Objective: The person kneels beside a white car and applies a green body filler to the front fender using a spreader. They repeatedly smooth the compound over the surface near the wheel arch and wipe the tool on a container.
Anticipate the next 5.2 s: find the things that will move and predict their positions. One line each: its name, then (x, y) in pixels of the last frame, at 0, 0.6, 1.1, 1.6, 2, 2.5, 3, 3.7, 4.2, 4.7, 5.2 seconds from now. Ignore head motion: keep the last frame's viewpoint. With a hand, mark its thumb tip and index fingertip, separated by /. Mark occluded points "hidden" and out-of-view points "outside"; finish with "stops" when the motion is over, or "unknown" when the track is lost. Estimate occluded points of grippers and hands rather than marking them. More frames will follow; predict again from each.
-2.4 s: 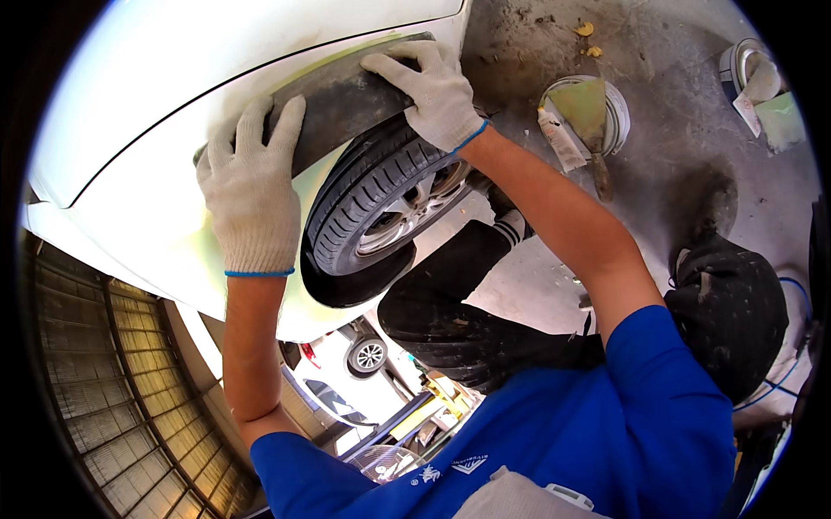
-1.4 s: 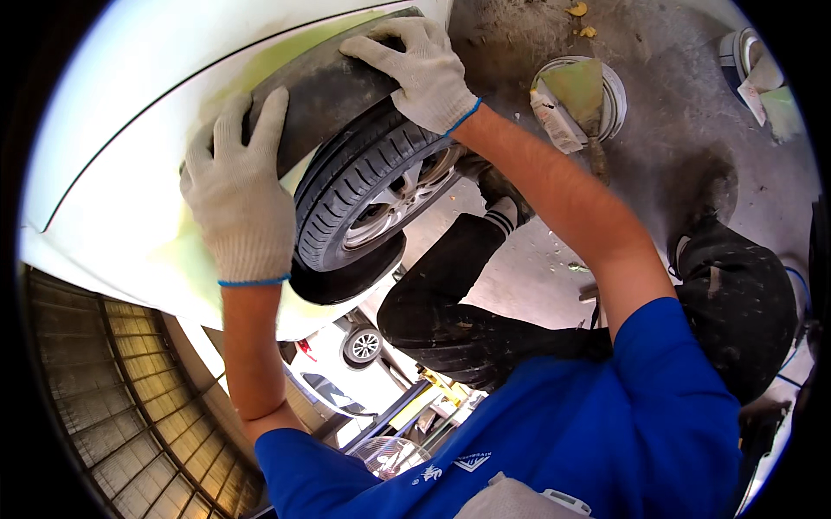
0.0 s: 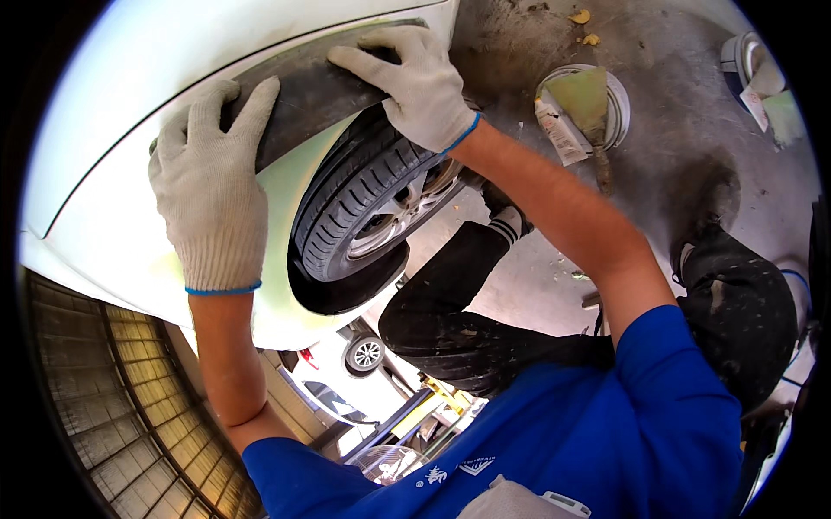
long dark flexible spreader blade: (306, 91) (372, 164) (310, 95) (349, 140) (384, 150) (314, 79) (346, 130) (374, 136) (319, 92) (387, 144) (338, 86)
left hand: (215, 152)/(264, 85) (332, 216)/(348, 168) (224, 147)/(272, 81) (307, 195)/(330, 150) (360, 213)/(381, 175) (234, 144)/(299, 84) (317, 188)/(347, 147) (338, 194)/(364, 145) (248, 150)/(297, 101) (351, 205)/(371, 159) (252, 145)/(303, 98)
right hand: (387, 80)/(336, 64) (420, 129)/(379, 131) (385, 80)/(336, 67) (402, 121)/(362, 123) (441, 136)/(403, 128) (384, 85)/(340, 70) (401, 118)/(364, 120) (445, 123)/(400, 98) (383, 82)/(331, 69) (426, 120)/(384, 113) (421, 84)/(375, 59)

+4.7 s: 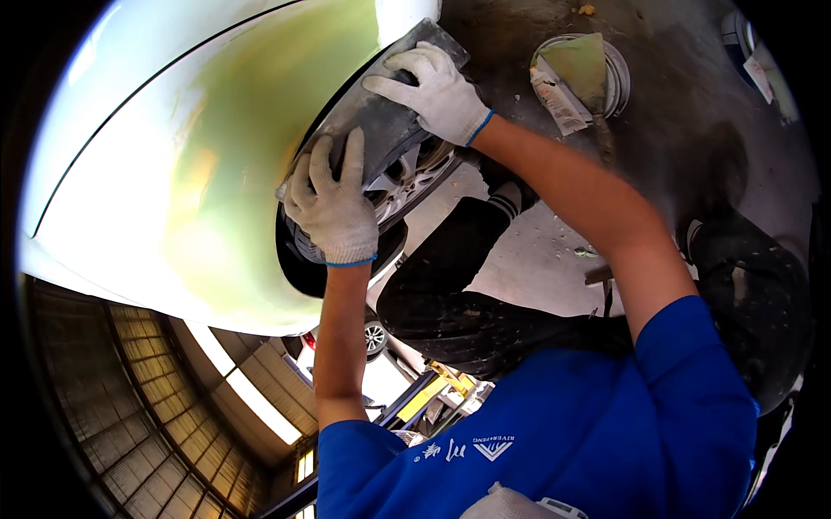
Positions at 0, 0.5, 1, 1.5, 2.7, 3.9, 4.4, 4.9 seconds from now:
long dark flexible spreader blade: (374, 119) (315, 58) (321, 99) (343, 96) (346, 110) (330, 97) (344, 101) (309, 46)
left hand: (339, 184)/(357, 135) (227, 123)/(278, 71) (272, 162)/(298, 121) (294, 172)/(322, 126) (314, 165)/(331, 130) (285, 159)/(308, 117) (285, 174)/(319, 111) (214, 108)/(279, 39)
right hand: (415, 93)/(369, 87) (406, 54)/(354, 29) (390, 77)/(344, 69) (420, 81)/(382, 65) (413, 92)/(386, 71) (400, 70)/(347, 59) (418, 73)/(366, 60) (390, 38)/(340, 13)

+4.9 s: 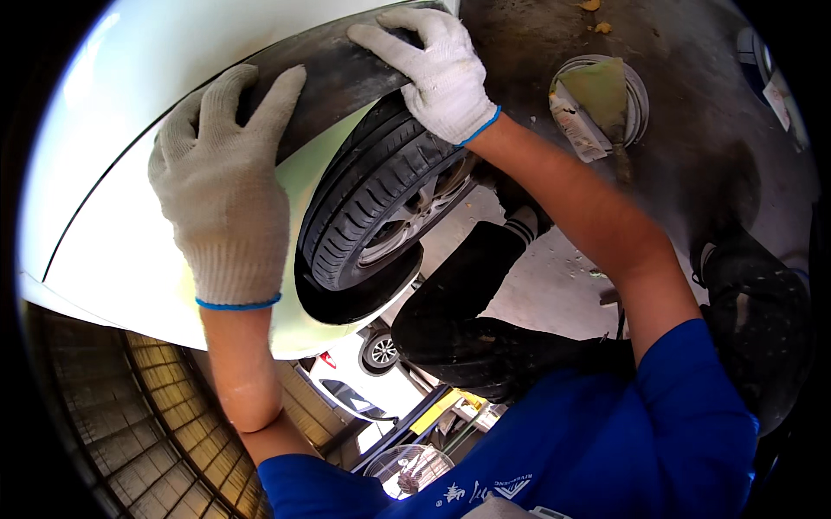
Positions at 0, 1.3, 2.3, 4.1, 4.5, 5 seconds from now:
long dark flexible spreader blade: (322, 78) (324, 85) (343, 110) (330, 118) (300, 93) (371, 147)
left hand: (225, 149)/(290, 73) (224, 150)/(290, 85) (255, 167)/(310, 104) (245, 186)/(285, 124) (206, 166)/(260, 89) (324, 219)/(342, 174)
right hand: (407, 66)/(353, 40) (398, 78)/(346, 55) (419, 86)/(361, 71) (391, 111)/(340, 96) (377, 82)/(315, 64) (399, 137)/(366, 137)

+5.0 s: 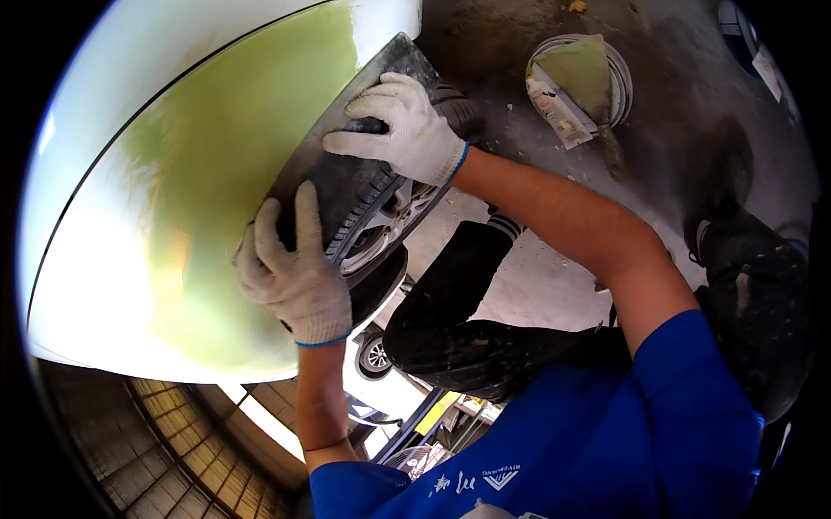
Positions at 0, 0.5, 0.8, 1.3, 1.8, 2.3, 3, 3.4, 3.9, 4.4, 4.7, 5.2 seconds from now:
long dark flexible spreader blade: (338, 153) (299, 100) (283, 74) (346, 148) (323, 123) (276, 92) (372, 166) (323, 124) (280, 79) (319, 139) (351, 158) (294, 88)
left hand: (295, 236)/(309, 187) (213, 198)/(265, 124) (189, 168)/(261, 86) (318, 218)/(335, 181) (283, 200)/(307, 151) (173, 198)/(231, 115) (340, 264)/(362, 212) (245, 225)/(288, 152) (175, 175)/(241, 100) (290, 214)/(308, 179) (322, 246)/(341, 200) (180, 189)/(255, 104)
right hand: (368, 139)/(331, 144) (366, 81)/(305, 67) (368, 68)/(299, 44) (369, 128)/(336, 127) (406, 84)/(356, 64) (377, 70)/(325, 47) (421, 125)/(388, 116) (420, 86)/(355, 62) (379, 63)/(321, 41) (373, 108)/(340, 104) (403, 129)/(369, 121) (384, 69)/(333, 48)

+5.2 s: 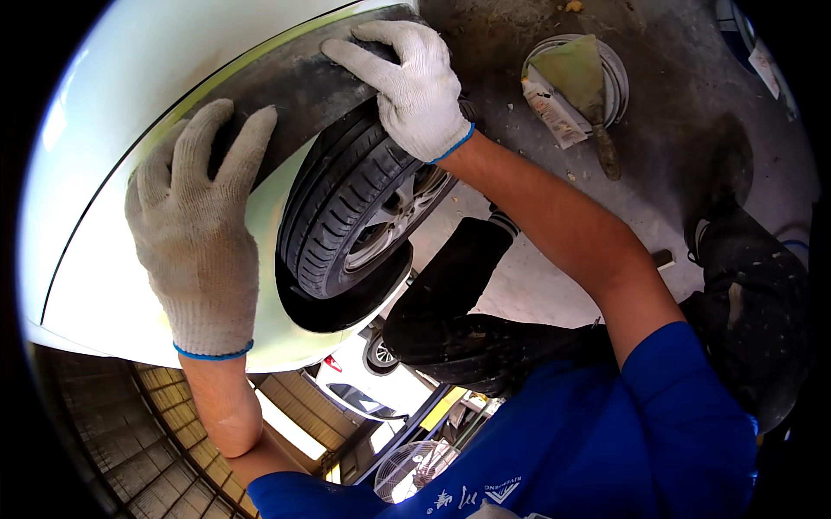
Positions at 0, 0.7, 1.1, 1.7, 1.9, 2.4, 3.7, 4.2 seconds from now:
long dark flexible spreader blade: (293, 97) (348, 157) (370, 159) (468, 188) (504, 208) (467, 239) (414, 337) (408, 342)
left hand: (191, 191)/(257, 114) (321, 237)/(342, 194) (345, 243)/(367, 199) (446, 283)/(467, 244) (477, 271)/(490, 242) (490, 273)/(496, 257) (414, 339)/(405, 324) (413, 338)/(405, 322)
right hand: (380, 74)/(329, 57) (392, 127)/(359, 126) (433, 127)/(386, 118) (509, 151)/(477, 142) (525, 180)/(510, 175) (509, 358)/(473, 360) unknown

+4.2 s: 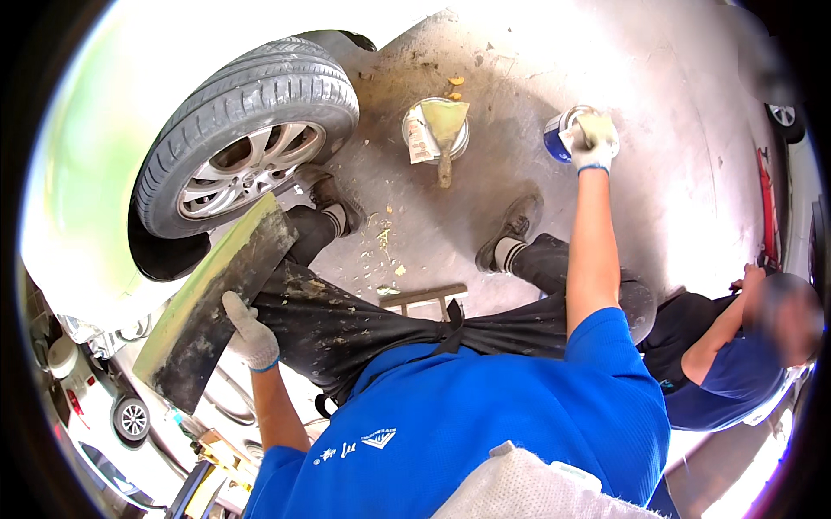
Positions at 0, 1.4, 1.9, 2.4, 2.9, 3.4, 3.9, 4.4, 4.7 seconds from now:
long dark flexible spreader blade: (217, 301) (209, 329) (208, 317) (210, 317) (223, 282) (236, 273) (235, 302) (276, 265) (317, 277)
small green-coated filler spreader: (595, 127) (425, 31) (388, 48) (438, 27) (409, 91) (362, 258) (307, 296) (263, 360) (272, 374)
left hand: (231, 289)/(217, 279) (216, 347)/(209, 326) (209, 331)/(211, 308) (226, 338)/(213, 314) (240, 273)/(233, 260) (258, 276)/(243, 250) (269, 295)/(266, 270) (345, 299)/(333, 272) (379, 314)/(371, 278)
right hand: (596, 127)/(597, 121) (398, 41)/(407, 31) (385, 63)/(388, 52) (427, 40)/(436, 26) (427, 95)/(429, 83) (422, 166)/(426, 135) (389, 178)/(389, 145) (346, 227)/(339, 187) (333, 249)/(327, 207)

